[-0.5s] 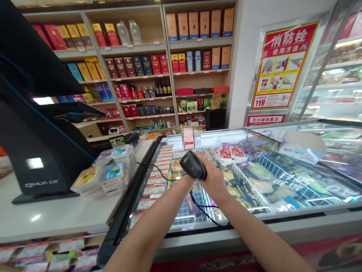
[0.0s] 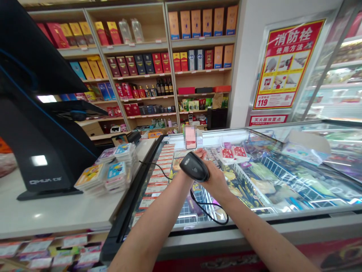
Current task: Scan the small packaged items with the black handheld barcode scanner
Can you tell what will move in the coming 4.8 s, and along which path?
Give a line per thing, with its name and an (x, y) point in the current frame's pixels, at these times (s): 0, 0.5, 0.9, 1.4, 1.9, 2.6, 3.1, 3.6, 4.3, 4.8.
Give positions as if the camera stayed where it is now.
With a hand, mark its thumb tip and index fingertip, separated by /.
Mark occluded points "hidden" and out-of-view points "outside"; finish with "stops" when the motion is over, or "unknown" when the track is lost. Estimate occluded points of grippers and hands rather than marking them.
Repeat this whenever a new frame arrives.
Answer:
small clear box with blue label: (115, 171) (115, 171) (115, 171) (115, 171) (125, 173) (166, 170) (174, 167) (175, 166) (163, 159) (165, 160)
right hand: (198, 175)/(197, 162) (202, 173)/(203, 172) (201, 175)/(202, 171) (199, 177)/(198, 168) (199, 177)/(198, 167) (199, 178)/(198, 167) (200, 176)/(200, 167) (198, 177)/(199, 172) (202, 177)/(196, 169) (202, 179)/(195, 170)

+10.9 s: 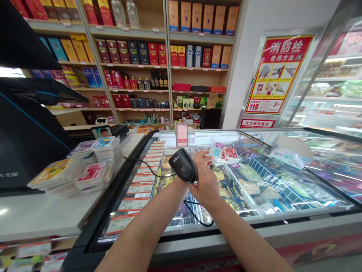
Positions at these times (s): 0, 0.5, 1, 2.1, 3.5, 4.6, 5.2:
small clear box with pink label: (92, 173) (92, 173) (92, 173) (108, 179) (146, 178) (148, 179) (145, 174)

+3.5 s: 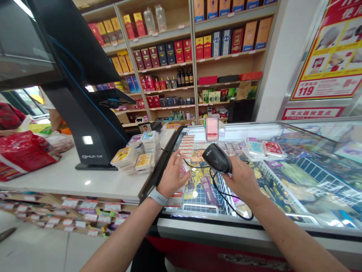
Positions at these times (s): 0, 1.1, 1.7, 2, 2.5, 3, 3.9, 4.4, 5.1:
small clear box with pink label: (182, 166) (183, 167) (181, 163) (178, 158) (178, 154) (179, 149) (185, 144) stops
left hand: (188, 171)/(187, 157) (190, 174)/(179, 150) (188, 170)/(175, 149) (174, 157)/(180, 155) (178, 158)/(181, 156) (178, 156)/(180, 156) (186, 152)/(183, 149) stops

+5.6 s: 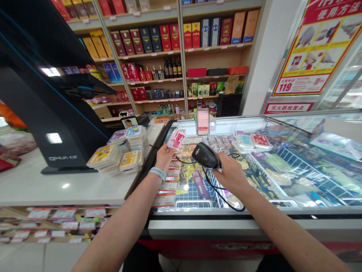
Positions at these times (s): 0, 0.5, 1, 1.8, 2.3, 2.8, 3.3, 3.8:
black handheld barcode scanner: (205, 156) (205, 156) (204, 147) (201, 150) stops
right hand: (215, 167)/(211, 158) (215, 166)/(211, 158) (215, 157)/(210, 150) (210, 159)/(206, 152) stops

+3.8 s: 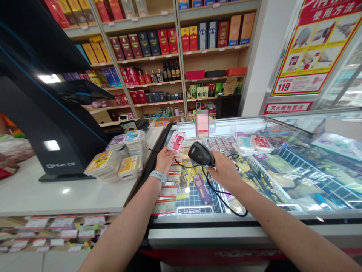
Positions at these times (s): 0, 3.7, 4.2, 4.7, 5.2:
black handheld barcode scanner: (201, 154) (210, 146) stops
small clear box with pink label: (176, 142) (266, 140) stops
left hand: (178, 152)/(175, 150) (254, 147)/(253, 145) (251, 150)/(253, 143) unknown
right hand: (210, 164)/(207, 157) (221, 158)/(217, 149) (220, 159)/(216, 148) (219, 159)/(217, 147) (219, 159)/(216, 152)

